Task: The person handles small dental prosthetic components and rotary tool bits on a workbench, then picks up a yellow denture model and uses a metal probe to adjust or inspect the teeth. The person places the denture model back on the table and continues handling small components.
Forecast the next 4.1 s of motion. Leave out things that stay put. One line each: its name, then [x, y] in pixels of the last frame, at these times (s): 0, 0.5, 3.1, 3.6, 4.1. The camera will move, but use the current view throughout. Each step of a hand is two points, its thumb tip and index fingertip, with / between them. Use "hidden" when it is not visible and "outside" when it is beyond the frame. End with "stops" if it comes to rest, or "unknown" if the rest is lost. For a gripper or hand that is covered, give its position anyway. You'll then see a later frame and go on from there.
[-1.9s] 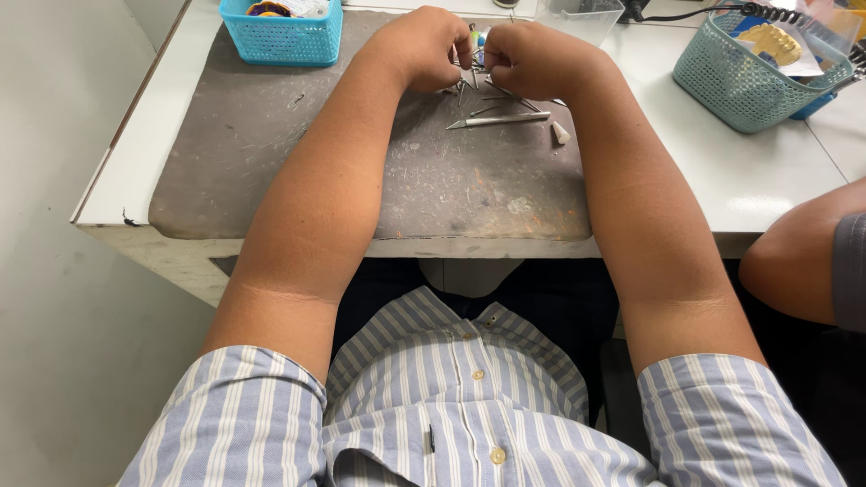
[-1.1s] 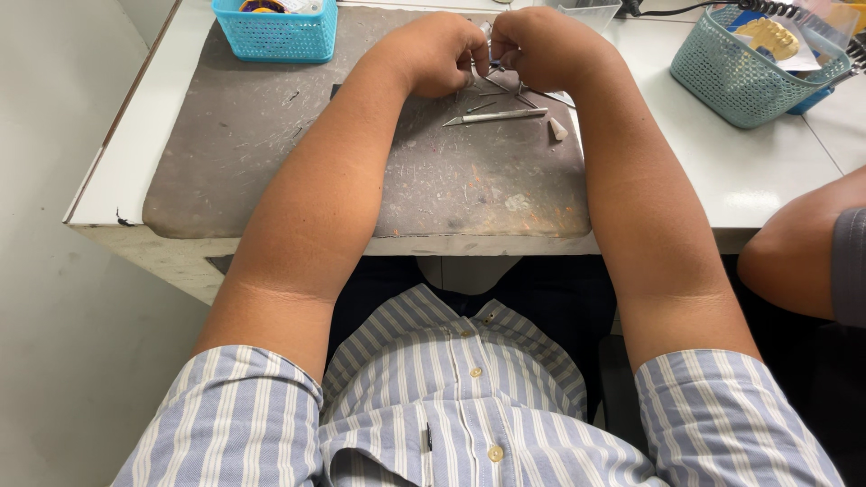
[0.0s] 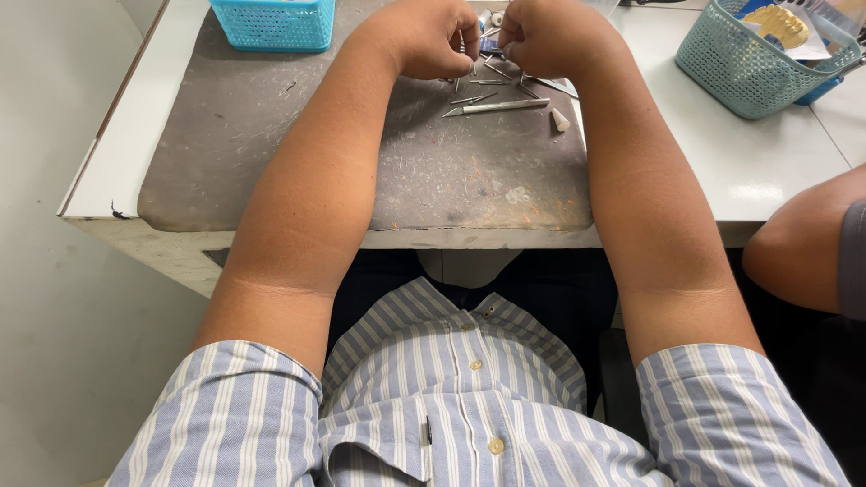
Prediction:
left hand: [461, 71]/[466, 60] [452, 96]/[457, 87] [456, 29]/[463, 23] [455, 27]/[462, 20] unknown
right hand: [517, 55]/[508, 48] [511, 71]/[516, 69] unknown

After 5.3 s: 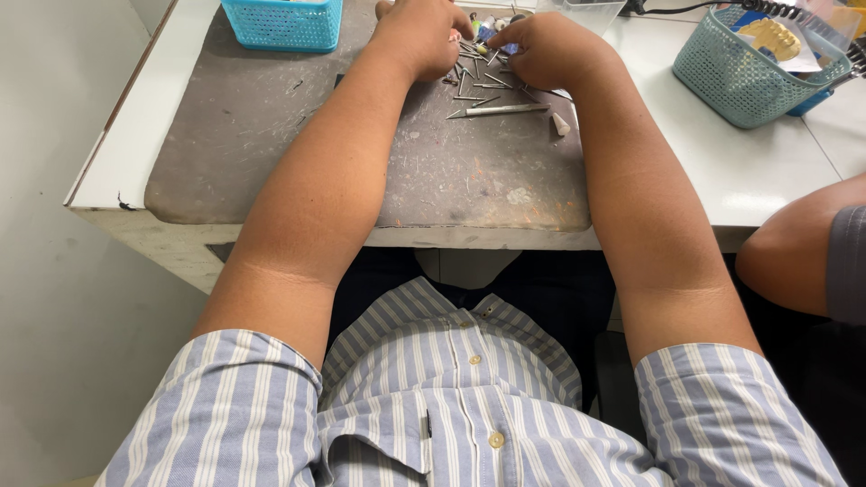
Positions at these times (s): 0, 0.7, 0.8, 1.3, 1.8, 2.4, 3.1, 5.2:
left hand: [452, 42]/[469, 38] [442, 70]/[461, 70] [444, 69]/[462, 67] [439, 68]/[468, 58] [437, 55]/[462, 40] [436, 47]/[450, 36] [429, 53]/[434, 38] [480, 35]/[466, 38]
right hand: [517, 63]/[489, 47] [518, 66]/[489, 60] [522, 64]/[491, 49] [521, 70]/[487, 56] [493, 65]/[481, 53] [486, 69]/[485, 57] [485, 64]/[491, 66] unknown

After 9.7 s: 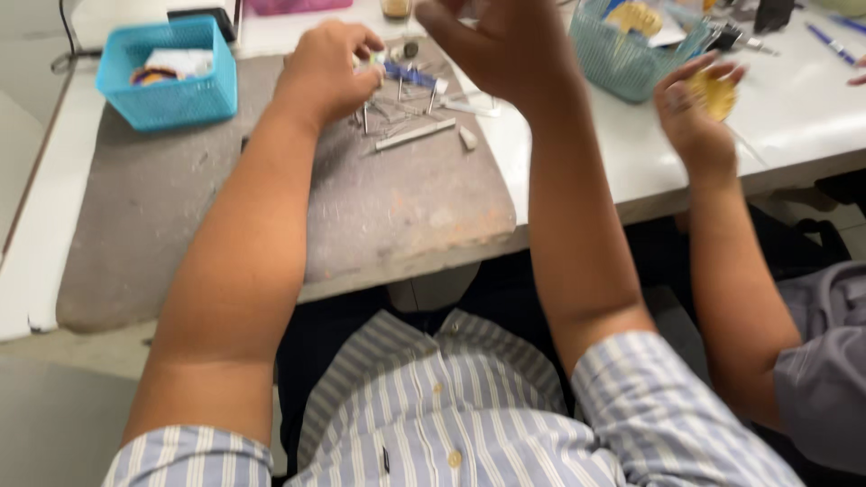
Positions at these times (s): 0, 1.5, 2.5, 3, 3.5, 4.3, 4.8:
yellow denture model: [712, 95] outside [365, 95] [368, 103] stops
left hand: [379, 67]/[378, 43] [432, 57]/outside [342, 63]/[343, 79] [349, 84]/[347, 69] [347, 98]/[344, 61] [343, 89]/[341, 45] [346, 84]/[341, 67]
right hand: [435, 13]/[449, 17] [440, 15]/outside [363, 93]/[373, 83] [368, 107]/[372, 80] [364, 106]/[373, 75] [369, 105]/[374, 73] [365, 101]/[368, 89]

